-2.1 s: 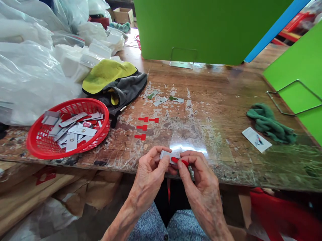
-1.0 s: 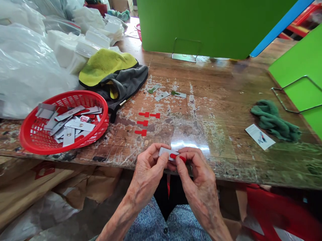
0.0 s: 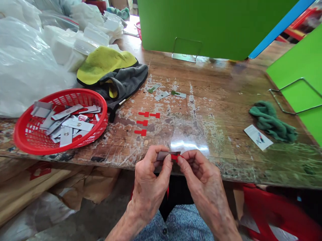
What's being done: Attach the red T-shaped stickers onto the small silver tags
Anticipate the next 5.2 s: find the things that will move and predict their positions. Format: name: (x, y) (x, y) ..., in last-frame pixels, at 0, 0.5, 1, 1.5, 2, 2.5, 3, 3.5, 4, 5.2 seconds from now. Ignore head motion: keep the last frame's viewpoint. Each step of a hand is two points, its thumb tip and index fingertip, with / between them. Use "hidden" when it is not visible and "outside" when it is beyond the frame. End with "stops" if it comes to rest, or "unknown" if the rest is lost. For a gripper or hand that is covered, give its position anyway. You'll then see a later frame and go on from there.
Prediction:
small silver tag: (167, 155) (163, 158) (161, 159) (159, 157) (156, 154) (15, 90) (126, 141) (135, 151) (137, 158) hidden
red T-shaped sticker: (175, 157) (173, 161) (170, 161) (169, 158) (166, 156) (28, 79) (135, 138) (145, 147) (142, 151) hidden
left hand: (172, 158)/(170, 154) (171, 157)/(165, 153) (170, 157)/(163, 153) (167, 154)/(159, 151) (162, 153)/(155, 149) (26, 80)/(8, 76) (129, 137)/(122, 135) (142, 148)/(135, 146) (145, 153)/(140, 155) (73, 126)/(61, 113)
right hand: (178, 157)/(179, 161) (179, 157)/(177, 166) (177, 157)/(175, 166) (176, 152)/(177, 149) (178, 146)/(173, 151) (176, 151)/(172, 151) (160, 148)/(154, 151) (149, 150)/(145, 153) (147, 156)/(146, 156) (171, 154)/(165, 153)

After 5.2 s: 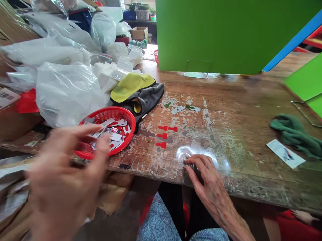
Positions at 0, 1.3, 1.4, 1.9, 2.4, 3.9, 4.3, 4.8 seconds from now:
red T-shaped sticker: (162, 145) hidden hidden (161, 142) (162, 140) (170, 154) (200, 144) (216, 148)
small silver tag: (178, 110) (178, 110) (178, 110) (178, 110) (178, 110) (178, 110) (178, 110) (184, 123)
left hand: (120, 138)/(114, 128) (162, 148)/(164, 134) (163, 148)/(164, 134) (163, 149)/(165, 134) (163, 149)/(164, 134) (169, 153)/(163, 163) (175, 129)/(175, 128) (182, 110)/(178, 109)
right hand: (190, 165)/(184, 164) (167, 138)/(164, 141) (167, 137)/(163, 141) (169, 147)/(164, 153) (167, 142)/(163, 139) (176, 157)/(173, 153) (208, 149)/(202, 152) (220, 148)/(214, 155)

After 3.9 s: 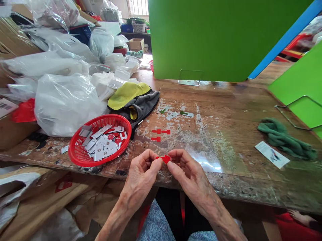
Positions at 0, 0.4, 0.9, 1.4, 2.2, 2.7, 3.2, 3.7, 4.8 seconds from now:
red T-shaped sticker: (164, 159) (200, 146) (223, 147) (223, 158) (201, 180) (197, 181) (195, 181) (193, 182) (191, 180)
small silver tag: (173, 116) (173, 116) (178, 128) (187, 151) (185, 175) (185, 177) (184, 177) (183, 178) (181, 179)
left hand: (163, 158)/(158, 167) (169, 134)/(170, 133) (176, 116)/(173, 115) (191, 147)/(183, 151) (190, 173)/(183, 167) (191, 175)/(184, 172) (189, 176)/(184, 172) (190, 176)/(182, 171) (188, 181)/(183, 176)
right hand: (170, 161)/(167, 158) (199, 152)/(194, 156) (210, 151)/(206, 158) (208, 162)/(206, 165) (201, 183)/(202, 189) (198, 183)/(198, 190) (197, 183)/(196, 189) (196, 184)/(195, 190) (196, 182)/(192, 186)

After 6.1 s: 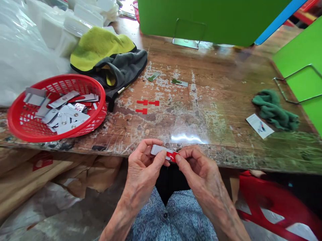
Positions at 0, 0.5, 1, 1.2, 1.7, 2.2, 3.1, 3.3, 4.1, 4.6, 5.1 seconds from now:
red T-shaped sticker: (173, 156) (171, 156) (169, 155) (169, 155) (174, 152) (171, 151) (171, 148) (171, 147) (168, 150) (167, 146) (165, 148)
small silver tag: (162, 151) (161, 152) (158, 151) (158, 151) (161, 149) (161, 152) (166, 146) (158, 149) (156, 148) (159, 148) (153, 148)
left hand: (169, 151)/(163, 145) (168, 151)/(162, 145) (165, 150)/(160, 145) (164, 149)/(158, 144) (171, 150)/(165, 147) (166, 153)/(168, 151) (166, 153)/(168, 150) (167, 149)/(163, 148) (170, 149)/(163, 145) (168, 149)/(167, 149) (164, 148)/(162, 146)
right hand: (177, 154)/(176, 165) (175, 154)/(175, 163) (173, 152)/(174, 163) (173, 153)/(175, 162) (179, 150)/(179, 159) (179, 152)/(175, 160) (177, 151)/(174, 159) (175, 149)/(174, 157) (170, 151)/(172, 158) (174, 150)/(170, 157) (165, 149)/(166, 156)

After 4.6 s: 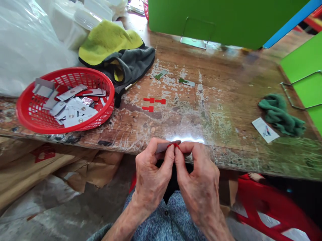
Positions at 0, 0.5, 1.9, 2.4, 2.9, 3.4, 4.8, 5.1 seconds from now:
red T-shaped sticker: (175, 145) (172, 147) (174, 147) (172, 149) (170, 149) (169, 150) (164, 149) (164, 149)
small silver tag: (166, 146) (160, 146) (162, 146) (161, 144) (159, 145) (159, 146) (151, 147) (150, 147)
left hand: (174, 148)/(175, 148) (171, 146)/(169, 144) (170, 145)/(172, 148) (169, 143)/(169, 145) (168, 143)/(168, 145) (168, 143)/(167, 145) (160, 141)/(158, 144) (163, 145)/(157, 145)
right hand: (181, 149)/(177, 156) (173, 147)/(173, 155) (175, 148)/(181, 143) (176, 146)/(176, 156) (173, 147)/(174, 156) (173, 147)/(174, 156) (172, 146)/(164, 151) (170, 149)/(166, 146)

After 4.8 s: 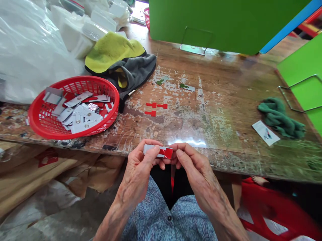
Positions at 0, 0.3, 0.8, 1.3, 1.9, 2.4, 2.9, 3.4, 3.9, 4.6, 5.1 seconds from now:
red T-shaped sticker: (167, 153) (167, 153) (166, 152) (166, 157) (165, 165) (163, 170) (162, 167) (166, 166) (169, 162) (121, 128) (85, 103)
small silver tag: (154, 151) (154, 151) (154, 152) (154, 156) (153, 167) (152, 171) (156, 172) (162, 170) (164, 164) (80, 107) (77, 107)
left hand: (164, 145)/(161, 148) (167, 149)/(161, 149) (164, 148)/(158, 149) (166, 155)/(162, 156) (168, 165)/(165, 164) (167, 168)/(164, 175) (165, 163)/(166, 173) (168, 163)/(165, 174) (173, 163)/(168, 166) (79, 99)/(78, 96) (162, 148)/(168, 138)
right hand: (175, 150)/(168, 155) (174, 153)/(169, 150) (172, 156)/(164, 152) (171, 153)/(169, 161) (168, 160)/(167, 168) (166, 164)/(166, 173) (164, 160)/(166, 161) (167, 158)/(168, 168) (173, 153)/(171, 162) (191, 148)/(185, 147) (200, 118)/(194, 121)

